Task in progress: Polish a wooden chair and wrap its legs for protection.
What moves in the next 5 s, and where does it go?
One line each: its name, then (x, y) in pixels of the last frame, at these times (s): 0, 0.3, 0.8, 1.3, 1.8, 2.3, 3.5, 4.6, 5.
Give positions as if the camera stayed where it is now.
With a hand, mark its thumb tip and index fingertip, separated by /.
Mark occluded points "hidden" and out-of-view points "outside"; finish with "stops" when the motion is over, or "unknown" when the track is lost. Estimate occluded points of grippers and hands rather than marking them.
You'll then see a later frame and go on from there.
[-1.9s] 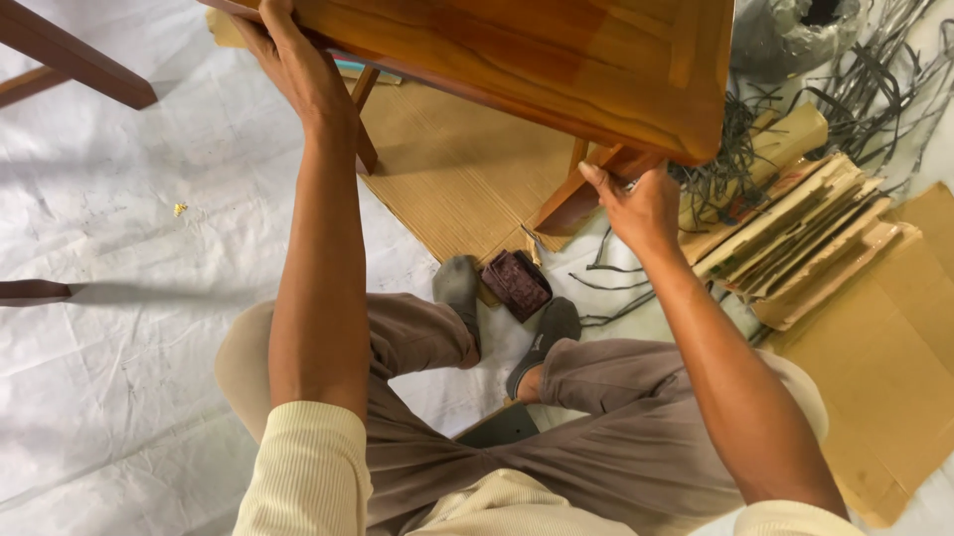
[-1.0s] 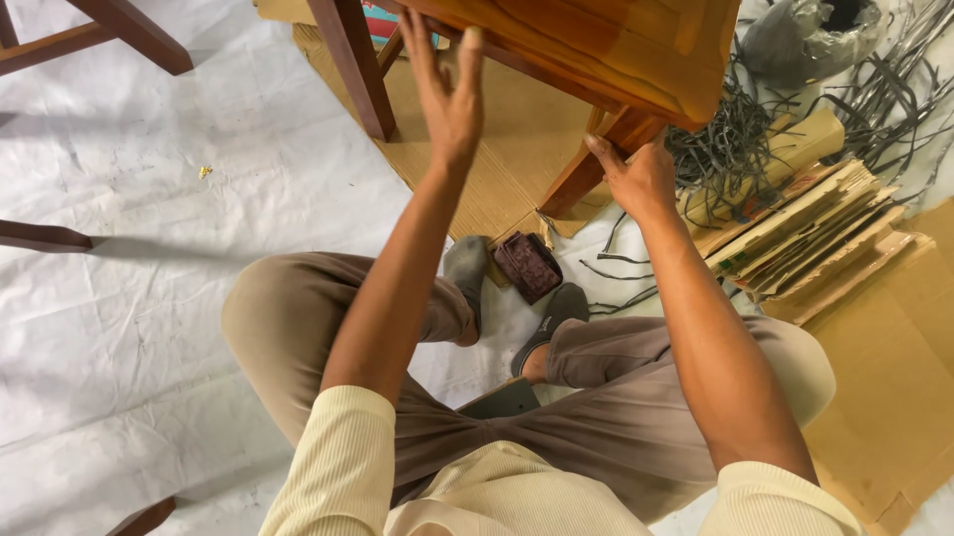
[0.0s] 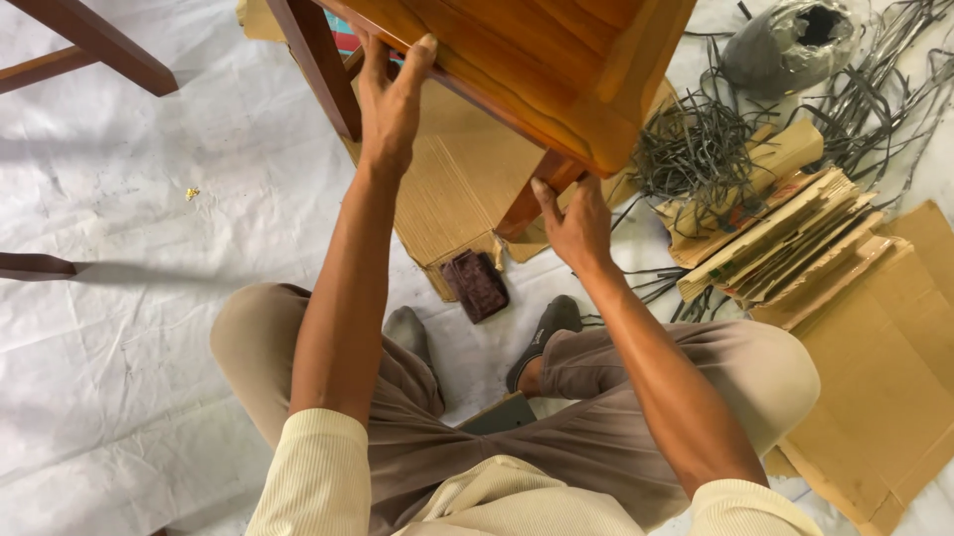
pale cardboard wrapping piece: hidden hidden hidden hidden hidden (778, 229) (775, 240) (533, 206) (529, 197)
left hand: (425, 43)/(411, 13) (413, 42)/(384, 4) (504, 177)/(499, 161) (509, 228)/(494, 203) (528, 272)/(516, 264) (535, 294)/(528, 281) (545, 300)/(540, 289) (522, 243)/(526, 229) (523, 225)/(498, 188)
right hand: (533, 186)/(569, 168) (522, 193)/(558, 176) (543, 238)/(554, 215) (542, 291)/(548, 278) (580, 294)/(586, 285) (615, 282)/(625, 277) (732, 270)/(736, 265) (548, 228)/(562, 203) (545, 216)/(561, 189)

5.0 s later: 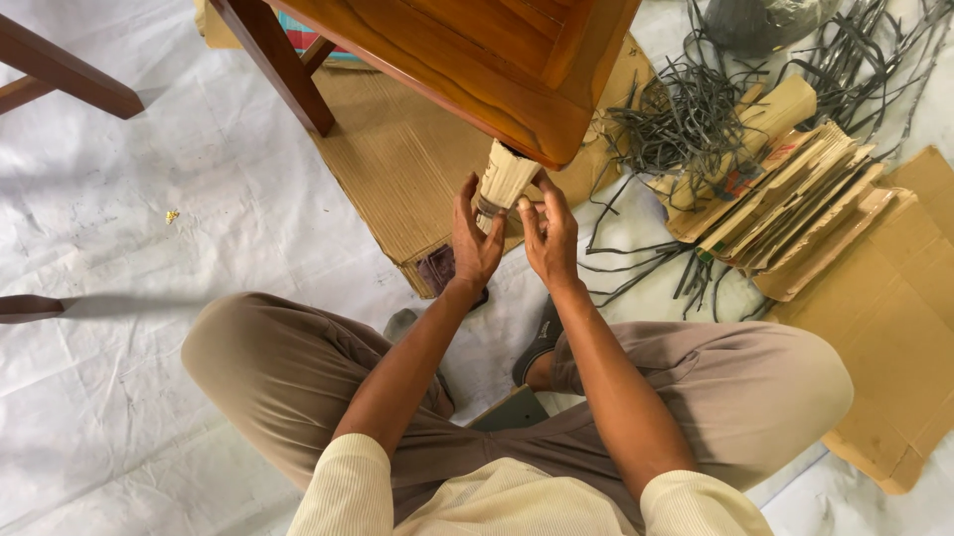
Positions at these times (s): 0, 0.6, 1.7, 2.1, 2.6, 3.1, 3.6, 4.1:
black plastic string: hidden hidden (524, 241) (532, 243) (563, 241) (555, 179) (483, 157) (479, 152)
left hand: (502, 212)/(471, 177) (516, 208)/(482, 173) (520, 234)/(516, 236) (522, 244)/(528, 237) (511, 231)/(496, 211) (523, 188)/(476, 133) (471, 145)/(488, 125) (472, 131)/(481, 128)
right hand: (521, 201)/(535, 170) (547, 199)/(553, 181) (538, 240)/(528, 240) (545, 242)/(532, 253) (578, 180)/(571, 179) (533, 176)/(533, 148) (491, 169)/(499, 140) (491, 171)/(500, 142)

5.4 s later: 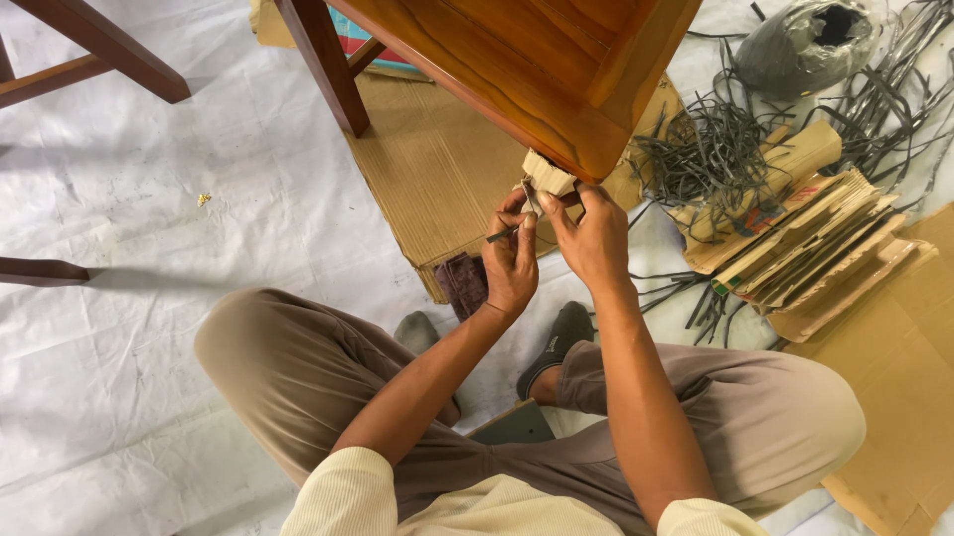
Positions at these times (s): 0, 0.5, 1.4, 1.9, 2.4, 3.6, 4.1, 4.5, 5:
left hand: (529, 217)/(527, 219) (521, 211)/(518, 216) (534, 216)/(532, 215) (546, 229)/(537, 225) (555, 248)/(554, 227) (531, 225)/(524, 224) (537, 229)/(523, 235) (501, 212)/(530, 212) (526, 211)/(535, 211)
right hand: (542, 194)/(561, 186) (534, 189)/(560, 167) (561, 199)/(559, 208) (551, 209)/(546, 214) (562, 210)/(557, 208) (552, 231)/(550, 223) (553, 225)/(550, 207) (551, 216)/(554, 213) (548, 212)/(559, 211)

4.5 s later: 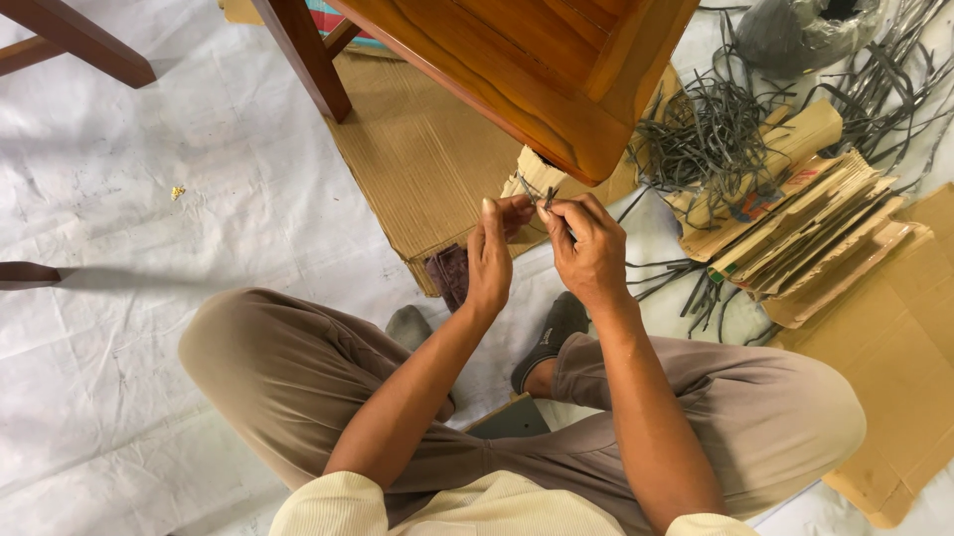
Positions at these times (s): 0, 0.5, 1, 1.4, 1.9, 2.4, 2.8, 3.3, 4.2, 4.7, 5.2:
left hand: (494, 206)/(523, 205) (519, 205)/(529, 204) (527, 219)/(526, 202) (531, 219)/(524, 212) (520, 214)/(517, 208) (524, 222)/(530, 210) (533, 229)/(534, 221) (510, 195)/(525, 203) (531, 205)/(528, 204) stops
right hand: (546, 211)/(548, 208) (542, 206)/(553, 205) (542, 219)/(542, 208) (558, 212)/(566, 207) (573, 191)/(586, 188) (563, 219)/(560, 211) (552, 215)/(547, 205) (545, 214)/(547, 204) (553, 213)/(558, 206) (552, 210)/(554, 202) (543, 213)/(546, 204)

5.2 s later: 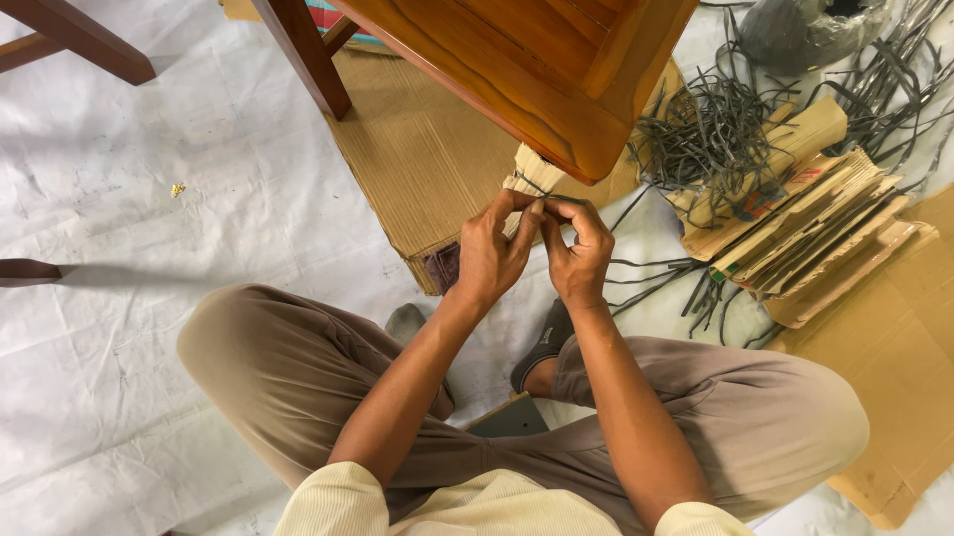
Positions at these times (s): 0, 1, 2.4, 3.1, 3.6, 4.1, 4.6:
dark maroon cloth: (443, 268) (443, 268) (443, 268) (443, 268) (443, 268) (458, 259) (459, 291)
black plastic string: hidden hidden hidden hidden hidden (708, 195) (622, 188)
left hand: (537, 205)/(530, 204) (536, 206)/(535, 200) (547, 202)/(527, 197) (549, 237)/(532, 242) (569, 305)/(560, 294) (521, 292)/(520, 264) (491, 321)/(488, 309)
right hand: (543, 211)/(547, 202) (550, 217)/(546, 205) (542, 225)/(546, 225) (570, 224)/(571, 225) (669, 213)/(676, 213) (684, 212)/(693, 203) (602, 197)/(601, 201)

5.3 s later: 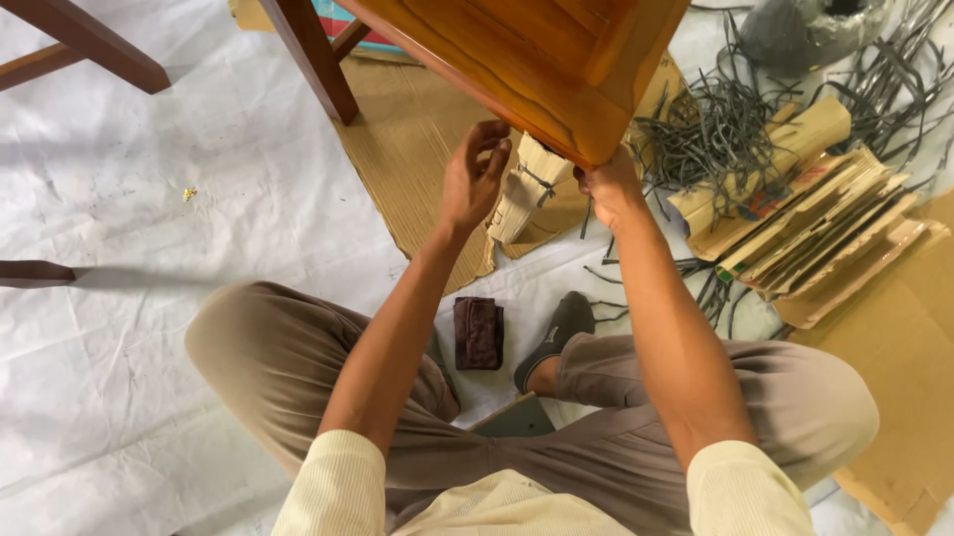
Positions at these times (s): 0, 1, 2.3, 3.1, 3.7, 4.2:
black plastic string: (587, 211) (577, 252) (530, 229) stops
left hand: (502, 140)/(498, 127) (499, 190)/(500, 193) (523, 216)/(524, 225) stops
right hand: (575, 142)/(579, 148) (570, 183)/(568, 186) (539, 216)/(539, 216) stops

